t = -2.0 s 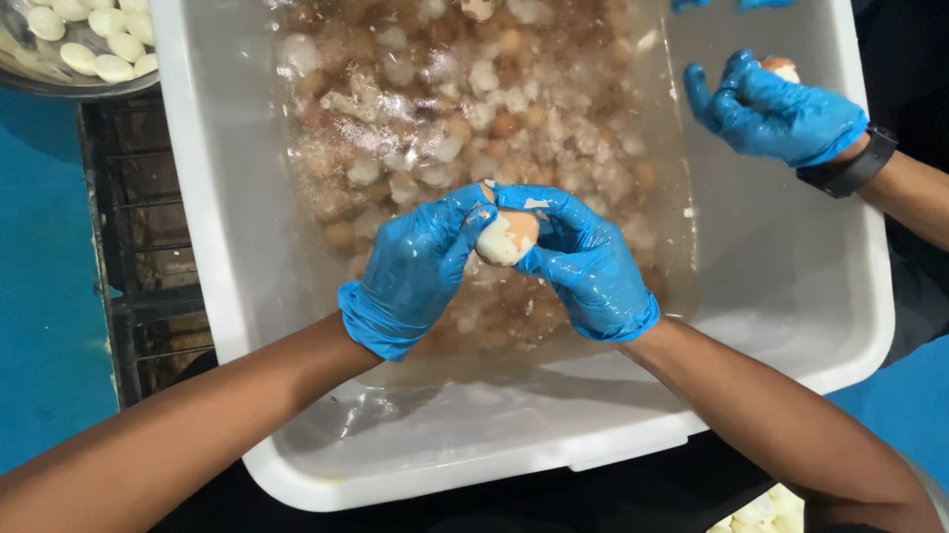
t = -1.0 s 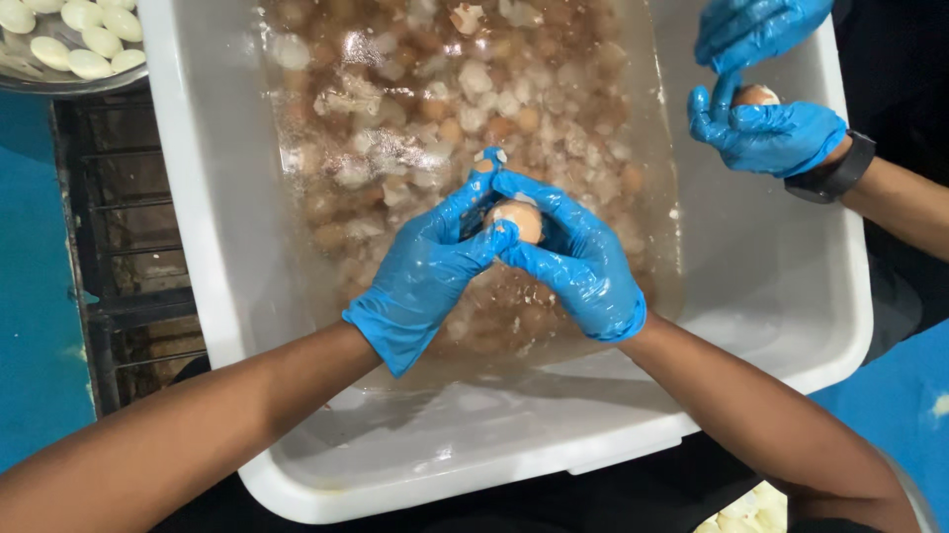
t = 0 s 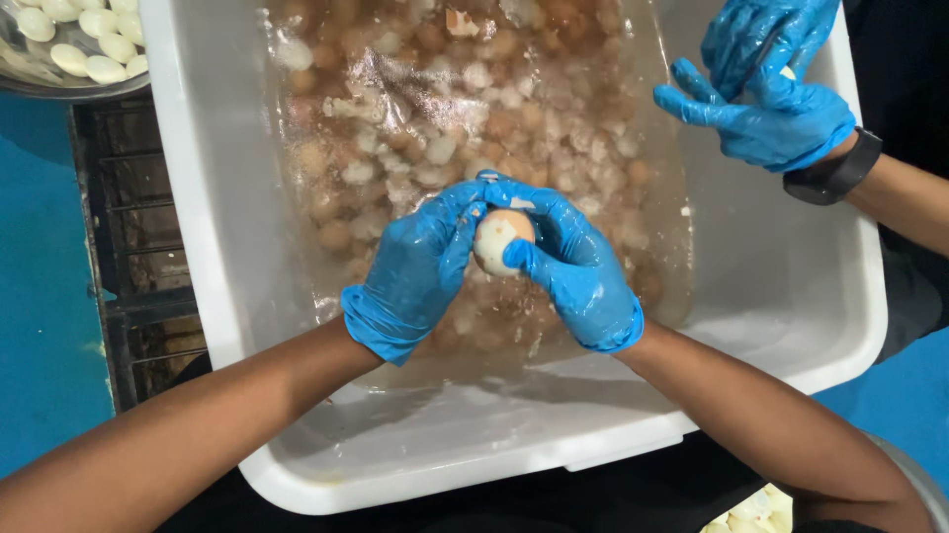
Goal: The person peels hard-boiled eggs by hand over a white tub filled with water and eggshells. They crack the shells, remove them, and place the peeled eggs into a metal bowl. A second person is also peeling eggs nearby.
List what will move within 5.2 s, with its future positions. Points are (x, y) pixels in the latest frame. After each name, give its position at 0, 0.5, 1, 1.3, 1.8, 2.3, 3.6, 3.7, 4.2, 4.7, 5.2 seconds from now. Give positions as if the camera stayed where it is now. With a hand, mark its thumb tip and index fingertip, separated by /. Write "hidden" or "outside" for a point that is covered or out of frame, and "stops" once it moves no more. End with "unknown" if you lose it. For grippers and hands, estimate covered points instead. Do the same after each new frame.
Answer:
hard-boiled egg: (504, 241) (508, 218) (516, 235) (522, 226) (515, 220) (505, 223) (494, 224) (492, 226) (492, 237) (515, 217) (528, 209)
left hand: (472, 213)/(485, 183) (504, 223)/(512, 188) (494, 230)/(494, 185) (488, 207)/(501, 179) (501, 227)/(507, 187) (484, 220)/(501, 195) (482, 214)/(491, 170) (473, 211)/(487, 176) (464, 209)/(473, 190) (475, 194)/(489, 162) (498, 221)/(509, 182)
right hand: (509, 249)/(501, 195) (514, 241)/(513, 179) (535, 249)/(512, 198) (536, 243)/(520, 186) (543, 212)/(526, 180) (516, 247)/(512, 184) (505, 255)/(508, 183) (503, 256)/(508, 187) (505, 262)/(499, 199) (524, 254)/(526, 186) (533, 248)/(541, 175)

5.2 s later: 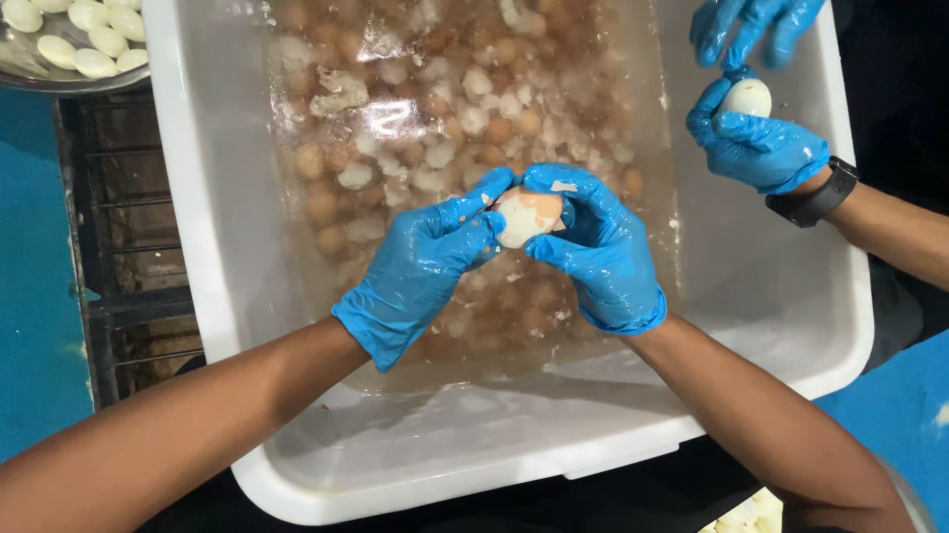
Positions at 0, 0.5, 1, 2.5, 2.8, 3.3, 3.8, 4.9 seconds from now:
hard-boiled egg: (526, 216) (518, 226) (523, 215) (500, 214) (502, 224) (490, 214) (489, 231) (456, 217)
left hand: (496, 227)/(507, 189) (482, 236)/(488, 178) (481, 227)/(490, 176) (473, 213)/(486, 185) (474, 219)/(483, 186) (482, 213)/(485, 171) (485, 223)/(503, 196) (476, 213)/(477, 199)
right hand: (530, 255)/(540, 183) (520, 264)/(520, 194) (528, 244)/(530, 180) (516, 242)/(520, 177) (526, 239)/(521, 181) (512, 242)/(508, 184) (516, 241)/(509, 196) (479, 252)/(483, 188)

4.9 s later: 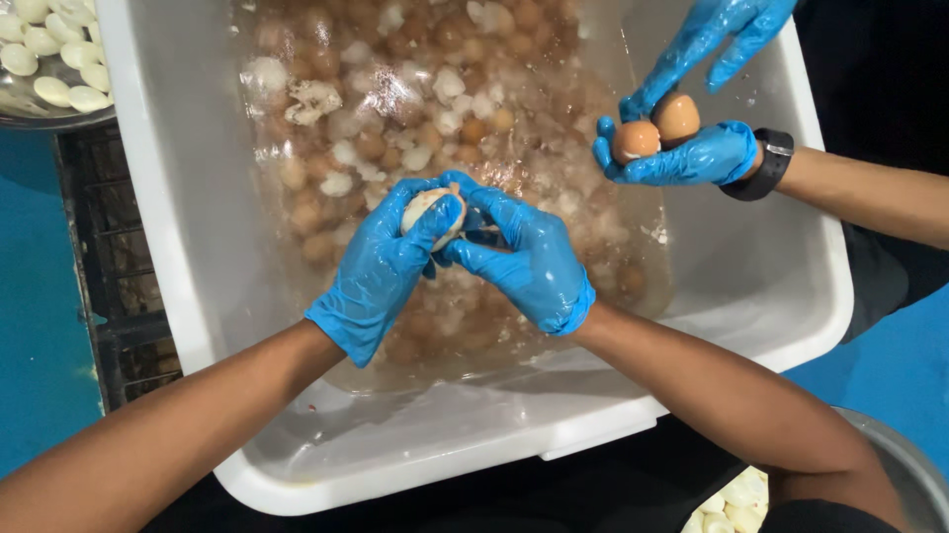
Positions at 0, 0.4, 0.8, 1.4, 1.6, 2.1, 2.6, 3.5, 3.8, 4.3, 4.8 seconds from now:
hard-boiled egg: (433, 216) (454, 208) (465, 216) (477, 222) (476, 223) (475, 225) (482, 214) (474, 241) (472, 248) (483, 241) (459, 210)
left hand: (449, 210)/(454, 197) (453, 205)/(451, 167) (451, 212)/(449, 168) (453, 228)/(446, 197) (451, 232)/(446, 204) (452, 236)/(445, 217) (453, 223)/(445, 211) (415, 310)/(416, 307) (442, 262)/(425, 251) (491, 254)/(474, 198) (461, 219)/(463, 178)
right hand: (457, 249)/(457, 186) (478, 231)/(473, 167) (465, 251)/(468, 175) (465, 253)/(471, 177) (463, 255)/(471, 182) (461, 253)/(468, 183) (480, 245)/(475, 173) (469, 295)/(469, 269) (451, 233)/(443, 237) (481, 194)/(459, 204) (479, 203)/(454, 155)

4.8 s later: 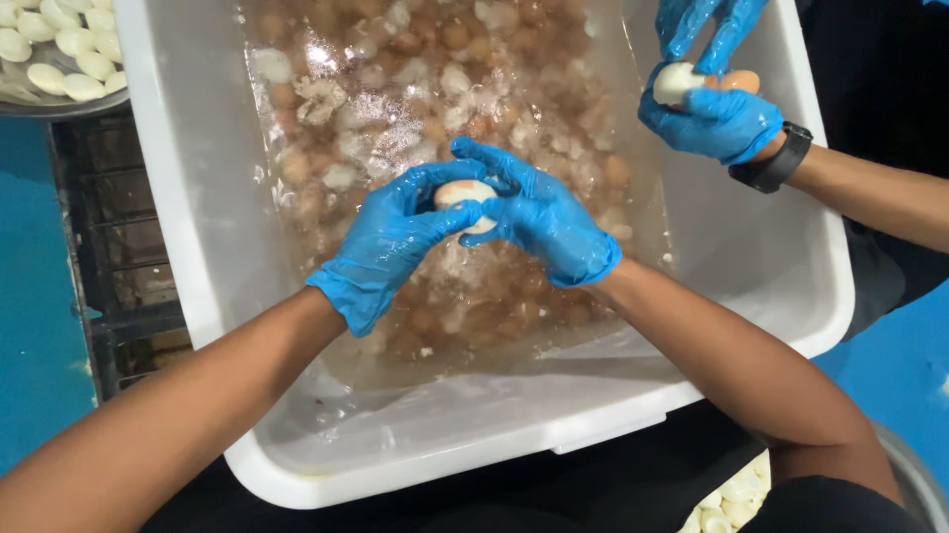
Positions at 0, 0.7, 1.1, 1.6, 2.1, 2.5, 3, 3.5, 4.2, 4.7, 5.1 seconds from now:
hard-boiled egg: (466, 206) (460, 213) (461, 215) (458, 196) (455, 206) (438, 203) (444, 211) (451, 215) (444, 207) (442, 216) (448, 234)
left hand: (468, 215)/(470, 174) (442, 188)/(452, 180) (442, 192)/(442, 174) (418, 165)/(430, 149) (432, 187)/(455, 179) (409, 166)/(452, 177) (421, 178)/(450, 185) (431, 184)/(455, 184) (466, 223)/(469, 168) (432, 183)/(453, 171) (435, 187)/(448, 159)
right hand: (487, 199)/(461, 151) (453, 244)/(451, 153) (458, 250)/(454, 159) (463, 233)/(458, 162) (486, 194)/(466, 157) (468, 229)/(454, 179) (470, 233)/(460, 202) (479, 208)/(472, 193) (496, 172)/(500, 169) (455, 236)/(456, 183) (457, 237)/(447, 190)

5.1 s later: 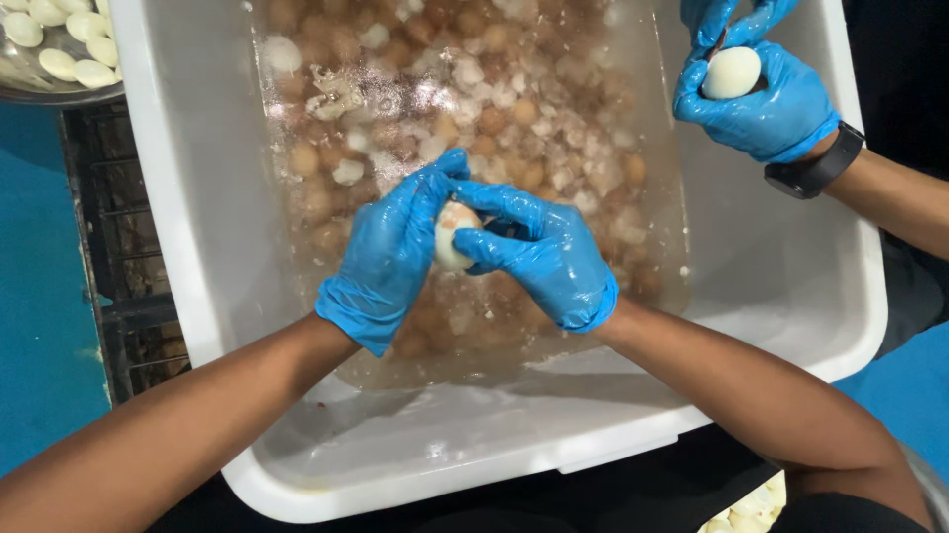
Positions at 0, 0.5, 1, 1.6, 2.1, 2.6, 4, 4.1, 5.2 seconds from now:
hard-boiled egg: (457, 235) (470, 211) (462, 211) (473, 224) (453, 215) (451, 226) (481, 197) (484, 200) (487, 210)
left hand: (444, 186)/(459, 157) (453, 192)/(475, 153) (440, 179)/(477, 163) (452, 192)/(492, 178) (441, 213)/(478, 160) (436, 226)/(483, 168) (456, 189)/(463, 143) (495, 233)/(472, 146) (469, 215)/(468, 167)
right hand: (466, 238)/(457, 189) (505, 196)/(480, 172) (495, 228)/(478, 186) (501, 210)/(497, 191) (475, 249)/(472, 186) (493, 227)/(477, 195) (480, 234)/(480, 164) (484, 237)/(485, 164) (507, 238)/(478, 181)

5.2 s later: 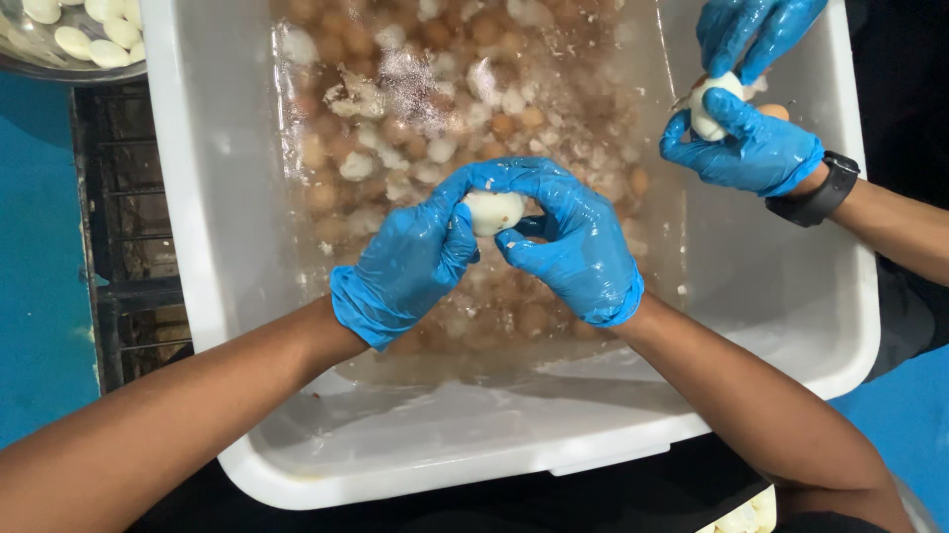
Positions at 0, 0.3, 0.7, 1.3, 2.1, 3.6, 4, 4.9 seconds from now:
hard-boiled egg: (492, 212) (495, 205) (495, 196) (487, 192) (488, 258) (510, 204) (506, 193) (504, 190)
left hand: (474, 215)/(476, 168) (460, 203)/(478, 170) (487, 212)/(487, 152) (462, 199)/(472, 135) (456, 256)/(436, 230) (491, 195)/(496, 157) (488, 205)/(496, 163) (472, 193)/(478, 156)
right hand: (511, 241)/(486, 183) (504, 238)/(490, 177) (519, 203)/(507, 168) (504, 220)/(499, 143) (470, 269)/(463, 250) (529, 159)/(495, 162) (503, 223)/(501, 159) (502, 220)/(499, 155)

